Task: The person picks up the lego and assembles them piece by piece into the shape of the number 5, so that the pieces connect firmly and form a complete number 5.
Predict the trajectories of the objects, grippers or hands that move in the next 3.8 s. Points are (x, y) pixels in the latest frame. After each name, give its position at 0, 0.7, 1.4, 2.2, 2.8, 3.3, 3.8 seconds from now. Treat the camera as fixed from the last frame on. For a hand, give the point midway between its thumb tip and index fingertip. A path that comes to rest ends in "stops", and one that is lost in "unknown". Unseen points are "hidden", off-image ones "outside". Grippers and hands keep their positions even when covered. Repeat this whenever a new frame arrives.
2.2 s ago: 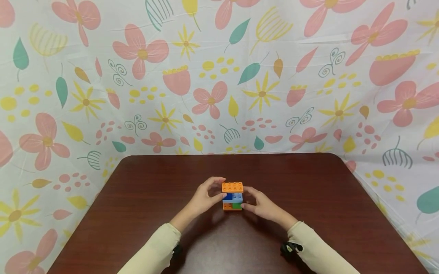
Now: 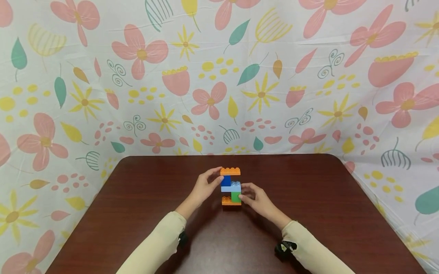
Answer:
left hand: (230, 172) (229, 174) (230, 177) (230, 178) (231, 179) stops

